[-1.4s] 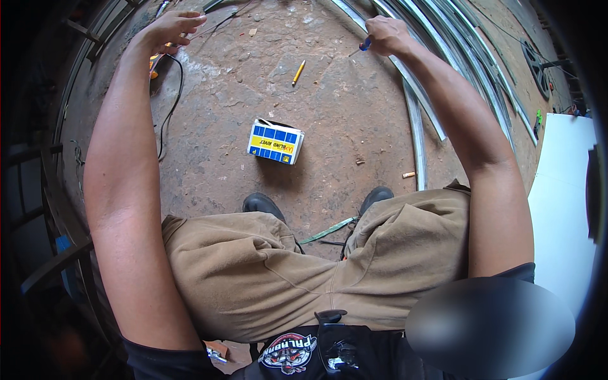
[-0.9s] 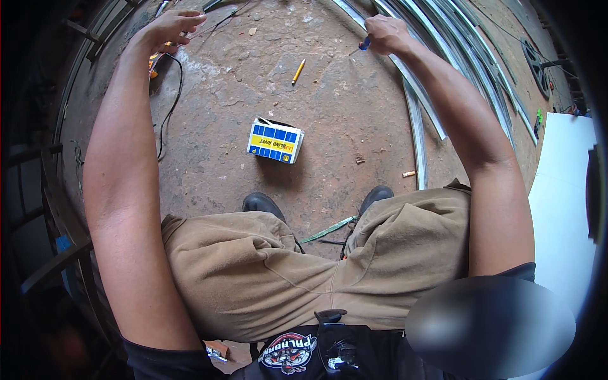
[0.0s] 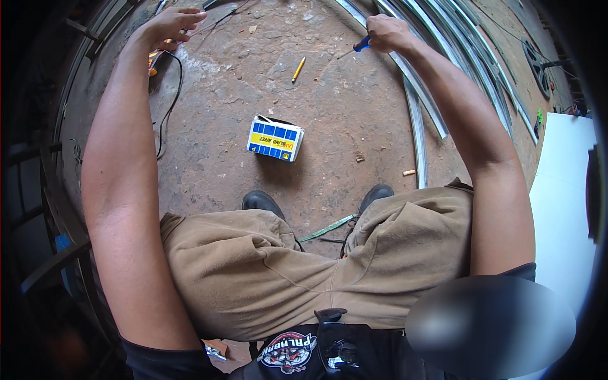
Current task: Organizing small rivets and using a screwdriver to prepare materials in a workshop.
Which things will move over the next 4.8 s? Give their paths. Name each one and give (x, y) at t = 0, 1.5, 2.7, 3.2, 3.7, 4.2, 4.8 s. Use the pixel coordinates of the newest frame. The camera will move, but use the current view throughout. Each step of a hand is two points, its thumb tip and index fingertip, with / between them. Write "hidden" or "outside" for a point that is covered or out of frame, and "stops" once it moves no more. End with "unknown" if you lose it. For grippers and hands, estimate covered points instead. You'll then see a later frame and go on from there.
blue-handled screwdriver: (358, 47) (372, 54) (369, 54) (372, 55) (371, 57) (369, 51) (363, 48)

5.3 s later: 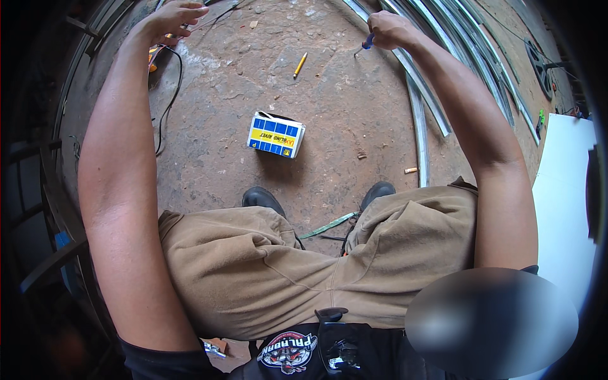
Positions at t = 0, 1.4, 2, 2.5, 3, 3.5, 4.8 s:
left hand: (202, 11)/(195, 7) (201, 11)/(194, 8) (201, 12)/(194, 8) (204, 12)/(201, 10) (205, 12)/(200, 11) (207, 22)/(202, 18) (213, 23)/(204, 19)

